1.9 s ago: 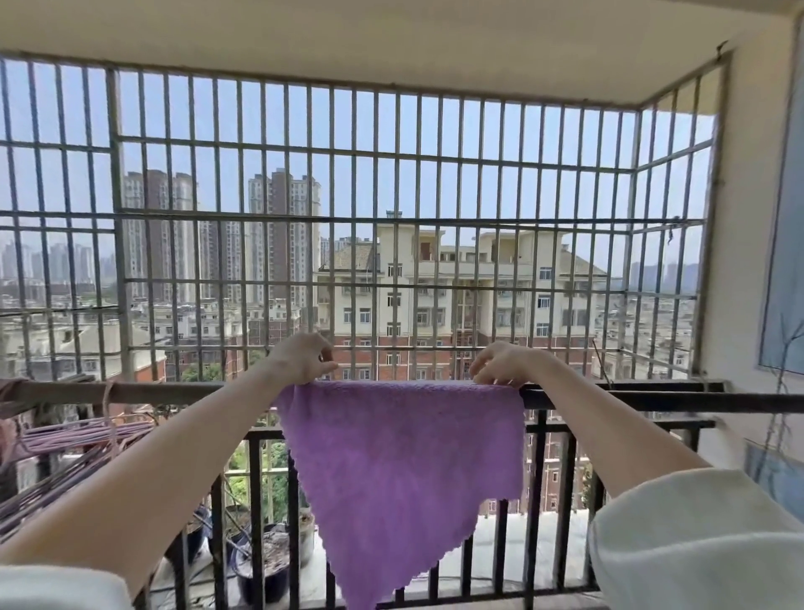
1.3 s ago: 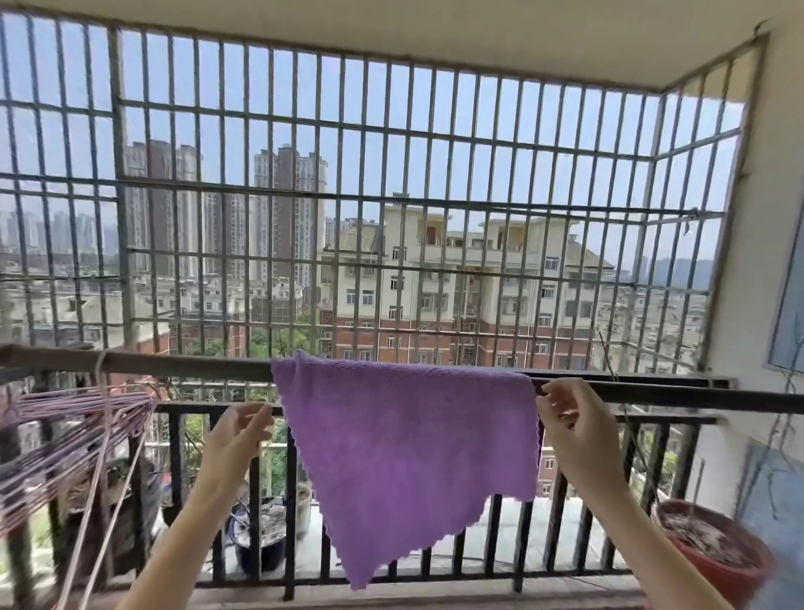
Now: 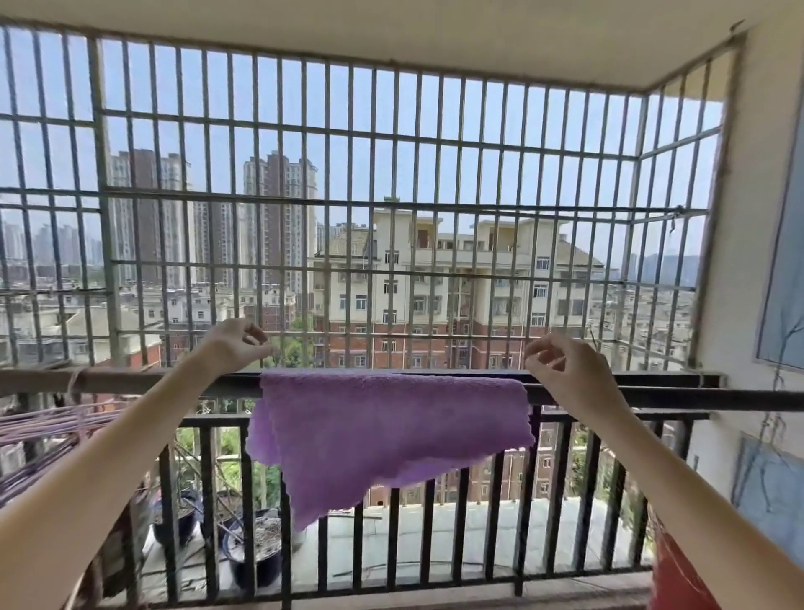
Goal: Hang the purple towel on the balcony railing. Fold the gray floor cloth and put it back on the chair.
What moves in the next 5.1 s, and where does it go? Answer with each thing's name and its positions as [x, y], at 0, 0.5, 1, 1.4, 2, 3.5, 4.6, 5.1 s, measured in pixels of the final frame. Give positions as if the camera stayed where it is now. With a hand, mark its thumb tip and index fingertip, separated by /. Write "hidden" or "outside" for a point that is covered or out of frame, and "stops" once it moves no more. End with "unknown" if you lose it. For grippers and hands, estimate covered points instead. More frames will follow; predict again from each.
left hand: [276, 350]/[266, 343] [304, 384]/[314, 373] [285, 399]/[303, 377] [267, 439]/[280, 410] outside outside outside outside
right hand: [525, 360]/[526, 354] [473, 378]/[467, 361] [488, 393]/[477, 380] [501, 464]/[492, 446] outside unknown

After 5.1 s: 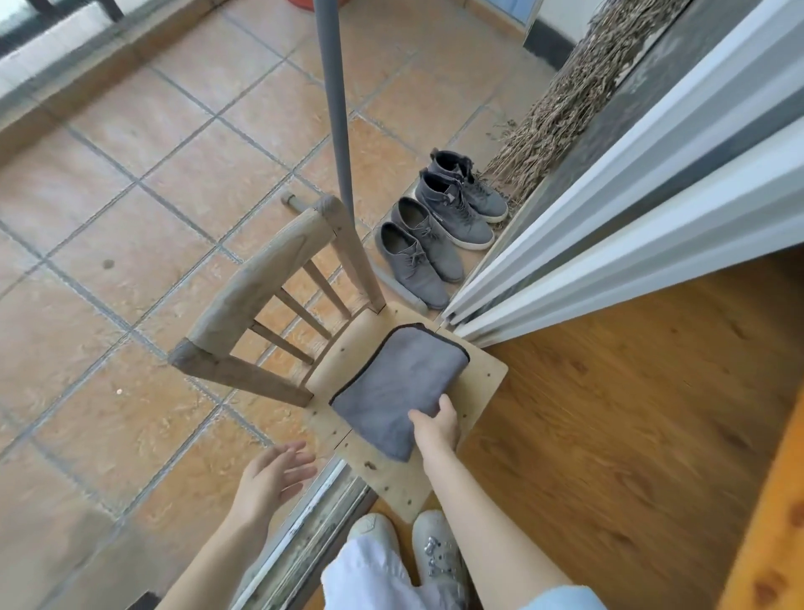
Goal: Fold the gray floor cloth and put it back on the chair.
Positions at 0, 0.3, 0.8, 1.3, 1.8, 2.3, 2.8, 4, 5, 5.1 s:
gray floor cloth with black trim: [400, 387] [436, 423] hidden hidden hidden hidden hidden hidden hidden hidden
left hand: [293, 447]/[309, 445] [307, 479]/[328, 474] unknown
right hand: [414, 411]/[438, 393] [451, 433]/[457, 411] unknown

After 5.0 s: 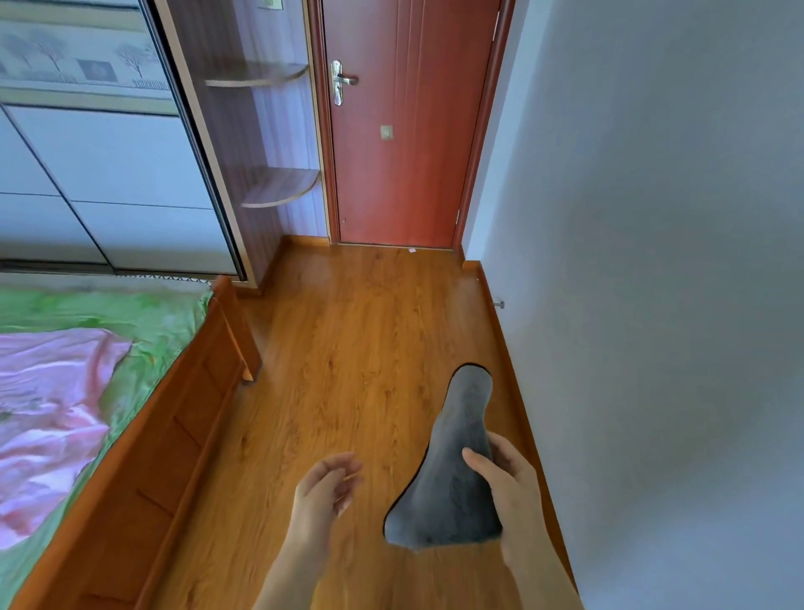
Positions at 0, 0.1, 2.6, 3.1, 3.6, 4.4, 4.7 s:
gray floor cloth with black trim: [450, 472] [452, 456] [384, 273] [369, 331] [362, 343] [364, 356] [363, 357]
left hand: [338, 471]/[357, 461] [344, 460]/[361, 449] [376, 267]/[376, 268] [347, 330]/[349, 328] [340, 360]/[346, 354] [351, 378]/[350, 373] [355, 379]/[353, 371]
right hand: [459, 445]/[463, 433] [459, 431]/[461, 421] [380, 267]/[378, 267] [382, 318]/[378, 318] [382, 342]/[377, 342] [385, 348]/[378, 344] [388, 361]/[380, 350]

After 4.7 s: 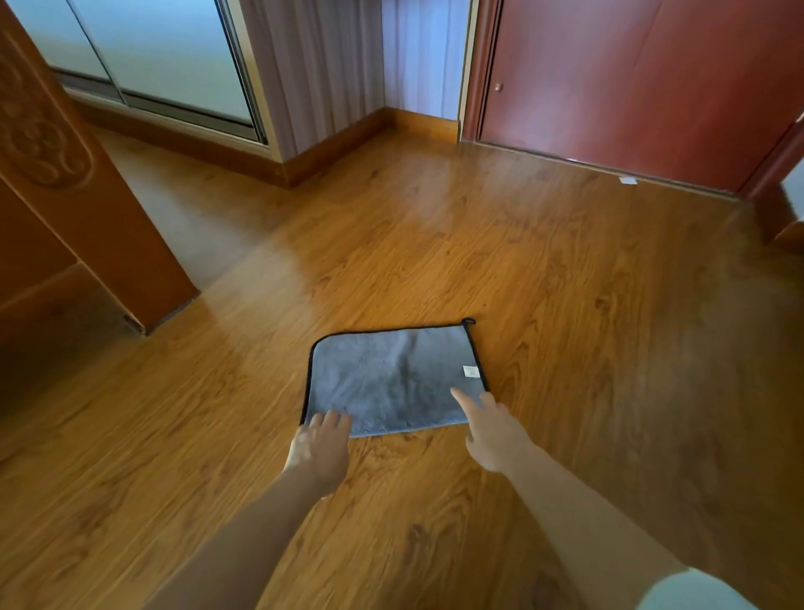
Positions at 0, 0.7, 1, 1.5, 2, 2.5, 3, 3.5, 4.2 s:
gray floor cloth with black trim: [393, 380] [396, 380] [400, 419] [400, 441] [400, 365] [405, 396] [409, 447] [408, 451] [402, 381]
left hand: [340, 437]/[349, 407] [366, 420]/[358, 399] [361, 473]/[357, 442] [386, 476]/[357, 429] [393, 395]/[368, 356] [398, 430]/[372, 386] [398, 489]/[371, 437] [397, 494]/[369, 441] [397, 413]/[372, 373]
right hand: [465, 426]/[452, 379] [417, 424]/[417, 399] [429, 475]/[423, 445] [424, 477]/[422, 434] [415, 394]/[416, 364] [423, 430]/[420, 394] [429, 489]/[426, 444] [429, 495]/[424, 449] [419, 415]/[415, 380]

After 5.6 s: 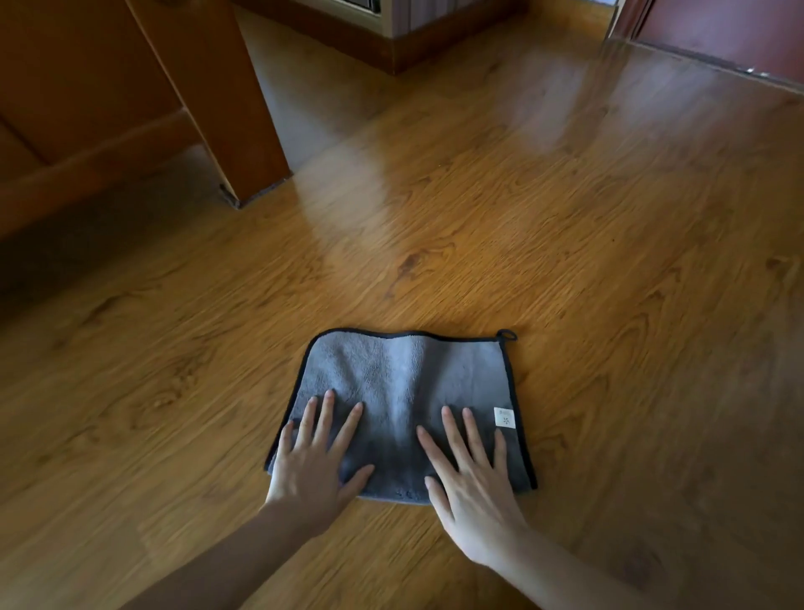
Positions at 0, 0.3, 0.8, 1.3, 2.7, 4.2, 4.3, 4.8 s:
gray floor cloth with black trim: [402, 415] [358, 370] [308, 299] [321, 367] [322, 229] [379, 460] [393, 469] [588, 440]
left hand: [369, 446]/[346, 419] [328, 414]/[307, 357] [284, 330]/[262, 298] [294, 412]/[274, 380] [309, 254]/[300, 225] [353, 503]/[345, 455] [362, 507]/[355, 456] [538, 453]/[524, 401]
right hand: [429, 483]/[427, 442] [384, 419]/[389, 392] [329, 330]/[327, 298] [348, 413]/[346, 382] [330, 257]/[330, 233] [393, 547]/[390, 492] [410, 559]/[408, 500] [609, 500]/[631, 458]

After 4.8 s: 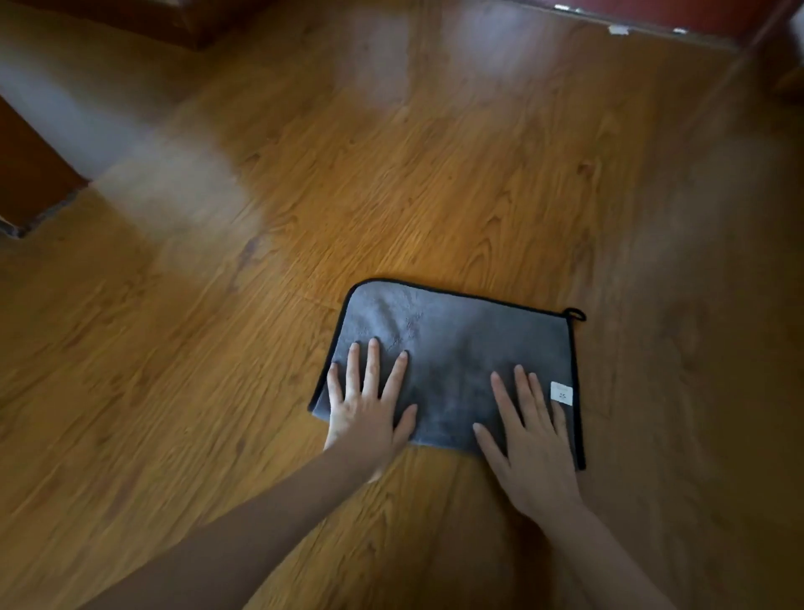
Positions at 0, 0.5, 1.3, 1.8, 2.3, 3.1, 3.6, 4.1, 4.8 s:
gray floor cloth with black trim: [455, 370] [555, 373] [521, 198] [525, 185] [497, 252] [483, 279] [517, 164] [527, 133] [519, 186]
left hand: [413, 398]/[395, 353] [514, 397]/[500, 355] [497, 218]/[490, 183] [505, 204]/[496, 171] [472, 273]/[452, 235] [453, 300]/[441, 270] [506, 185]/[497, 155] [519, 154]/[508, 129] [508, 210]/[497, 177]
right hand: [479, 418]/[496, 373] [578, 423]/[599, 380] [540, 216]/[547, 195] [538, 210]/[549, 183] [534, 276]/[548, 248] [505, 310]/[518, 282] [525, 181]/[533, 163] [532, 152]/[540, 132] [524, 208]/[538, 180]

